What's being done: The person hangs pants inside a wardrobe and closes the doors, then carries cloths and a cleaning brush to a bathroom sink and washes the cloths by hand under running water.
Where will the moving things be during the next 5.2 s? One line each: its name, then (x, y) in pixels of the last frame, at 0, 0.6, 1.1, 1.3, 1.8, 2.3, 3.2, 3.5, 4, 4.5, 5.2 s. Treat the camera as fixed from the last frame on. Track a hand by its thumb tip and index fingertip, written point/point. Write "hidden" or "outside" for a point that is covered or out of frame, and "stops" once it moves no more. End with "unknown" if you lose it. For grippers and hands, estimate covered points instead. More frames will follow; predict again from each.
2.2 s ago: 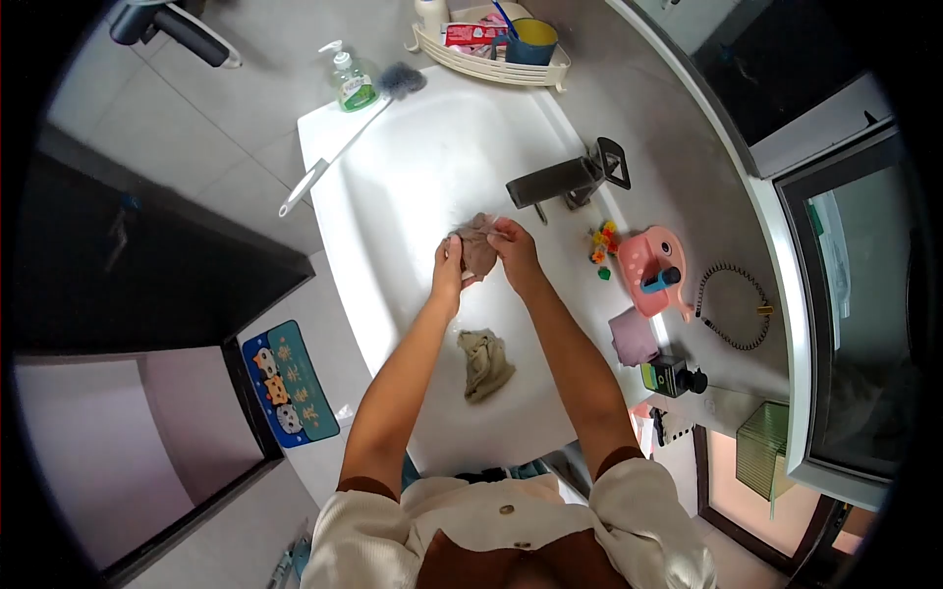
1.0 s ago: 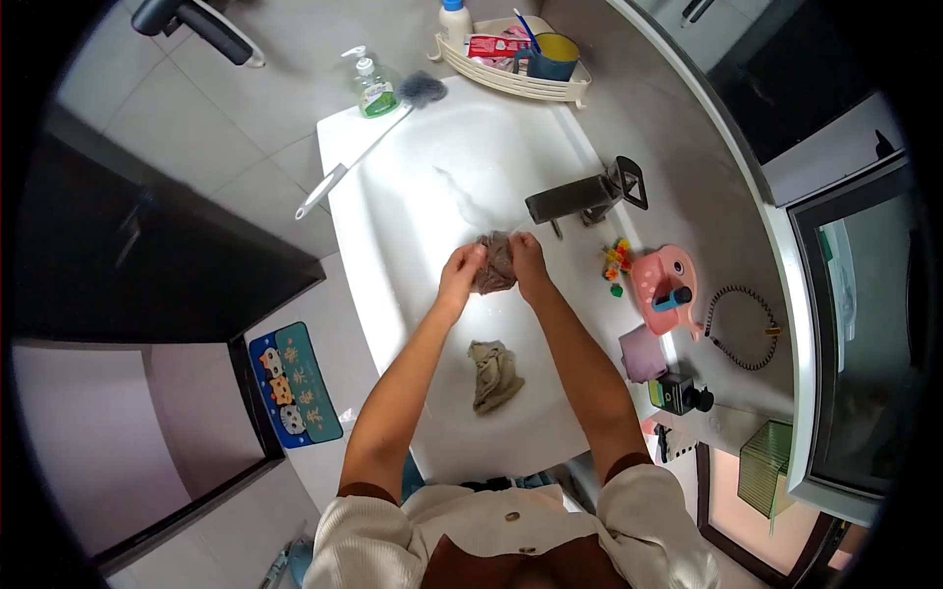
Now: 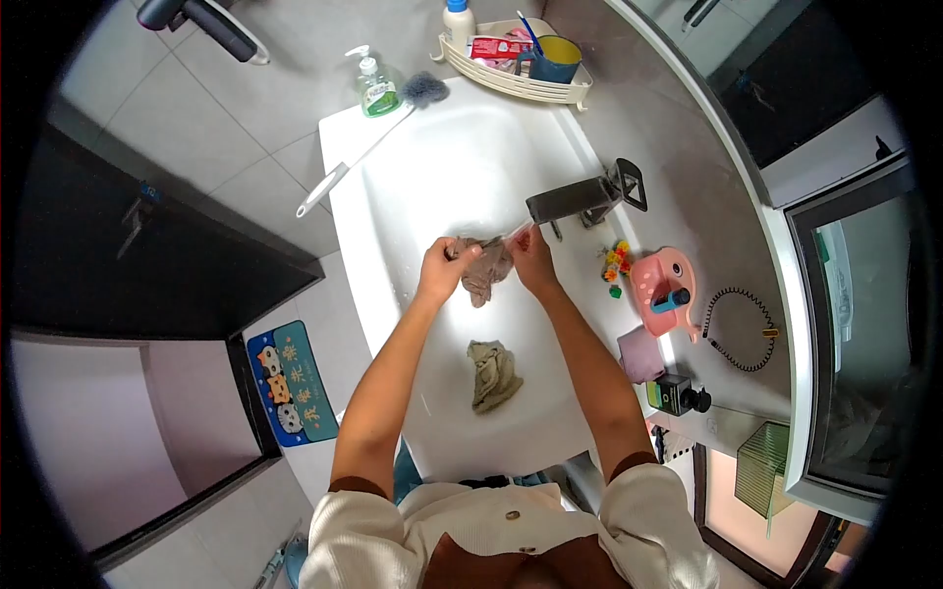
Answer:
brown cloth: (483, 267) (482, 267) (468, 287) (479, 252) (478, 249) (493, 256) (483, 257) (482, 238) (479, 256) (468, 279) (490, 290)
left hand: (471, 250)/(464, 249) (463, 276)/(462, 266) (451, 296)/(447, 284) (460, 265)/(464, 270) (475, 243)/(490, 241) (488, 236)/(505, 229) (480, 253)/(474, 242) (460, 247)/(454, 235) (481, 290)/(484, 272) (454, 257)/(455, 263) (448, 311)/(441, 295)
right hand: (505, 241)/(514, 236) (504, 273)/(513, 263) (482, 277)/(486, 267) (491, 253)/(503, 249) (471, 247)/(481, 233) (500, 220)/(493, 226) (493, 249)/(492, 253) (522, 230)/(517, 228) (497, 279)/(495, 272) (488, 258)/(494, 267) (519, 293)/(534, 286)

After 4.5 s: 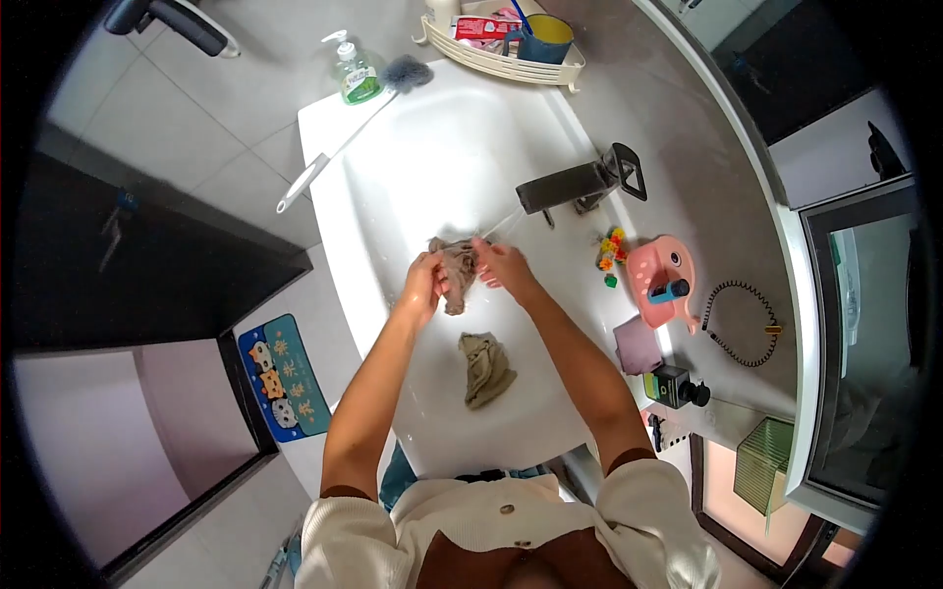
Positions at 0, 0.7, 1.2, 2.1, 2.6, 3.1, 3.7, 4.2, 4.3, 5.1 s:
brown cloth: (457, 271) (480, 281) (485, 264) (487, 291) (481, 254) (446, 258) (472, 255) (479, 232) (468, 243) (455, 254)
left hand: (441, 249)/(442, 255) (437, 304)/(429, 287) (429, 280)/(428, 274) (419, 292)/(421, 281) (423, 281)/(421, 269) (400, 269)/(400, 252) (458, 241)/(474, 232) (472, 232)/(483, 226) (468, 233)/(479, 229) (446, 253)/(436, 218)
right hand: (477, 248)/(483, 257) (510, 283)/(526, 275) (523, 242)/(538, 240) (546, 278)/(547, 268) (539, 253)/(540, 245) (480, 259)/(483, 247) (477, 226)/(484, 226) (471, 230)/(477, 218) (462, 237)/(468, 226) (467, 249)/(469, 249)

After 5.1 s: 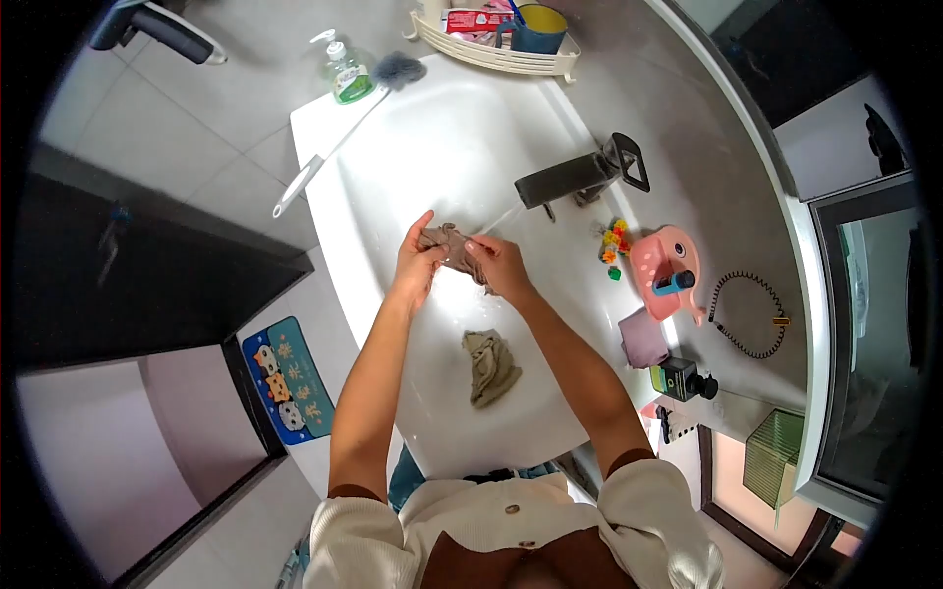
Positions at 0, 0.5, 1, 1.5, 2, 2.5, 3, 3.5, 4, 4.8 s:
brown cloth: (455, 252) (475, 265) (476, 256) (477, 257) (466, 248) (467, 261) (452, 253) (458, 244) (463, 239) (488, 234)
left hand: (446, 251)/(434, 215) (460, 247)/(455, 249) (420, 246)/(422, 246) (431, 247)/(418, 224) (406, 232)/(403, 220) (441, 248)/(455, 249) (429, 224)/(426, 224) (440, 241)/(454, 252) (444, 219)/(469, 217) (473, 221)/(482, 239)
right hand: (467, 246)/(469, 246) (475, 243)/(472, 243) (507, 227)/(506, 230) (521, 211)/(522, 211) (520, 216)/(519, 205) (497, 232)/(499, 208) (472, 287)/(484, 258) (470, 248)/(477, 242) (451, 245)/(465, 226) (491, 201)/(489, 205)

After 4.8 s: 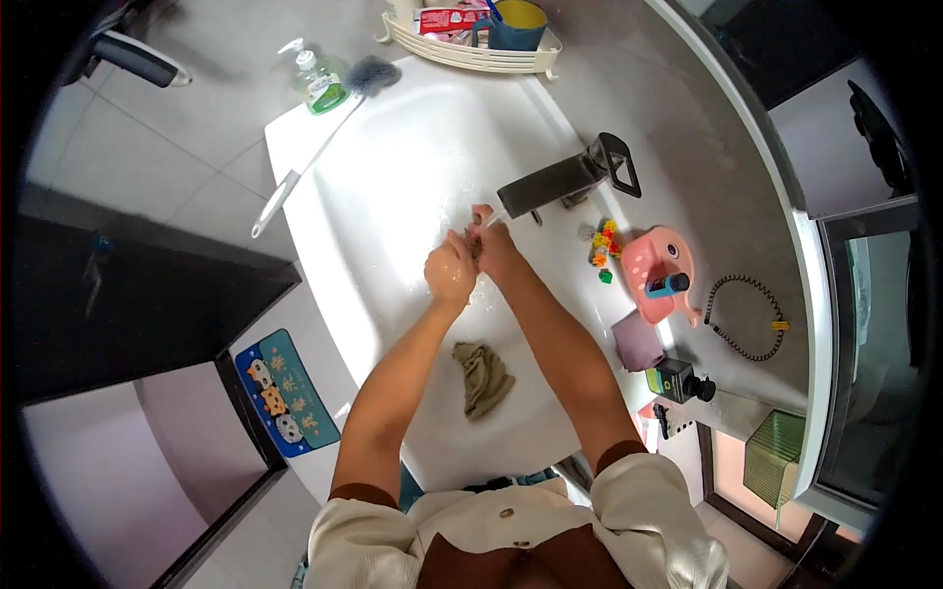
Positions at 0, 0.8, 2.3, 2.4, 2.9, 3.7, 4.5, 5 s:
brown cloth: (473, 243) (469, 256) (507, 299) (505, 308) (514, 369) (492, 339) (469, 366) (482, 399)
dark faucet lever: (619, 163) (619, 163) (619, 175) (620, 179) stops
left hand: (456, 231)/(467, 249) (441, 244)/(454, 255) (529, 307)/(524, 306) (528, 320)/(523, 319) (526, 380)/(526, 378) (498, 356)/(482, 351) (436, 350)/(430, 343) (474, 374)/(475, 382)
right hand: (474, 208)/(472, 212) (477, 245)/(484, 238) (625, 198)/(603, 210) (626, 201)/(602, 210) (506, 332)/(479, 325) (492, 303)/(485, 301) (495, 377)/(486, 350) (493, 366)/(478, 367)

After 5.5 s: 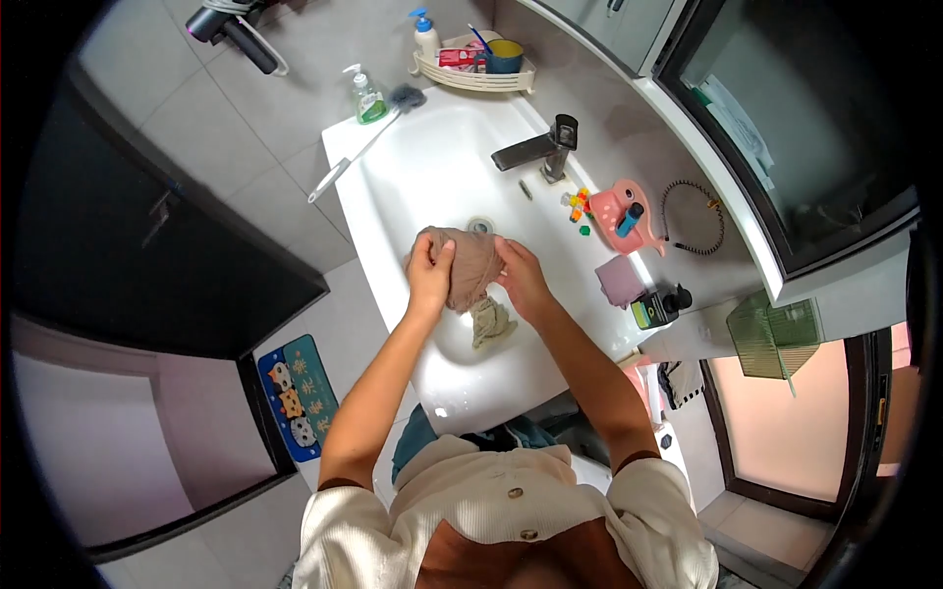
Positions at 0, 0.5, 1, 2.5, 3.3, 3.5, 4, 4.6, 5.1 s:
brown cloth: (467, 264) (467, 243) (463, 247) (464, 259) (450, 266) (449, 282) (387, 260) (344, 205) (351, 195)
left hand: (452, 241)/(449, 236) (430, 212)/(425, 224) (416, 205)/(413, 220) (430, 256)/(426, 250) (419, 249)/(407, 252) (437, 265)/(424, 264) (372, 258)/(365, 255) (352, 241)/(352, 213) (353, 226)/(351, 203)
right hand: (495, 242)/(484, 245) (516, 214)/(505, 218) (508, 211)/(502, 211) (506, 243)/(491, 238) (474, 255)/(475, 259) (443, 245)/(428, 259) (399, 248)/(391, 243) (362, 222)/(351, 207) (379, 213)/(370, 199)

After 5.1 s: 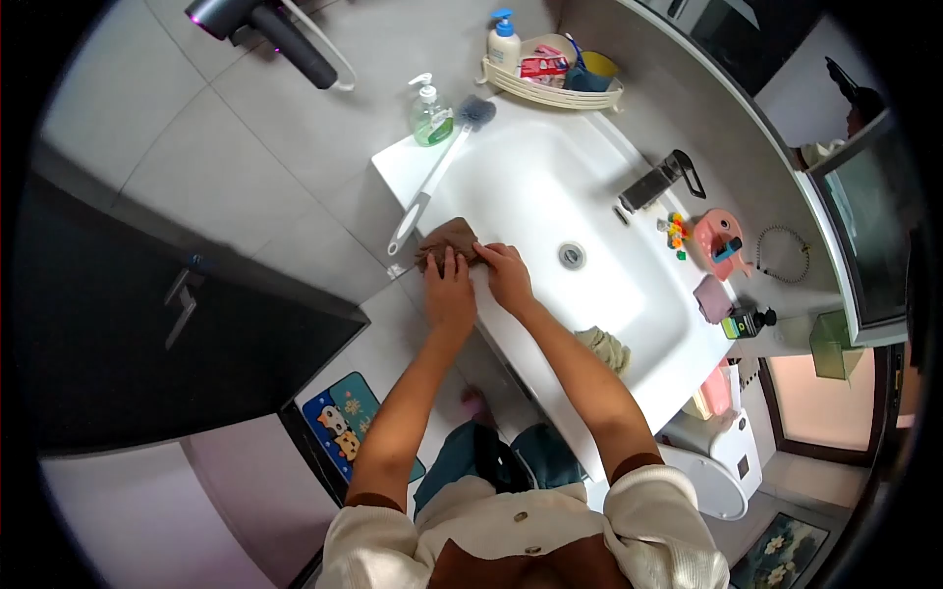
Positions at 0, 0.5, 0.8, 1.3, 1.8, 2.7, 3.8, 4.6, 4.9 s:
olive green cloth: (604, 349) (597, 354) (607, 349) (616, 284) (638, 251) (629, 240) (596, 236) (599, 232) (592, 235)
left hand: (467, 283)/(461, 257) (553, 317)/(554, 293) (611, 316)/(596, 318) (625, 269)/(606, 262) (647, 232)/(629, 223) (630, 220)/(617, 216) (593, 222)/(599, 228) (588, 201)/(608, 205) (588, 216)/(588, 227)
right hand: (492, 264)/(478, 247) (605, 346)/(605, 333) (614, 330)/(609, 319) (644, 257)/(640, 257) (703, 187)/(691, 203) (707, 181)/(695, 198) (603, 219)/(600, 217) (603, 223)/(603, 216) (605, 199)/(607, 208)

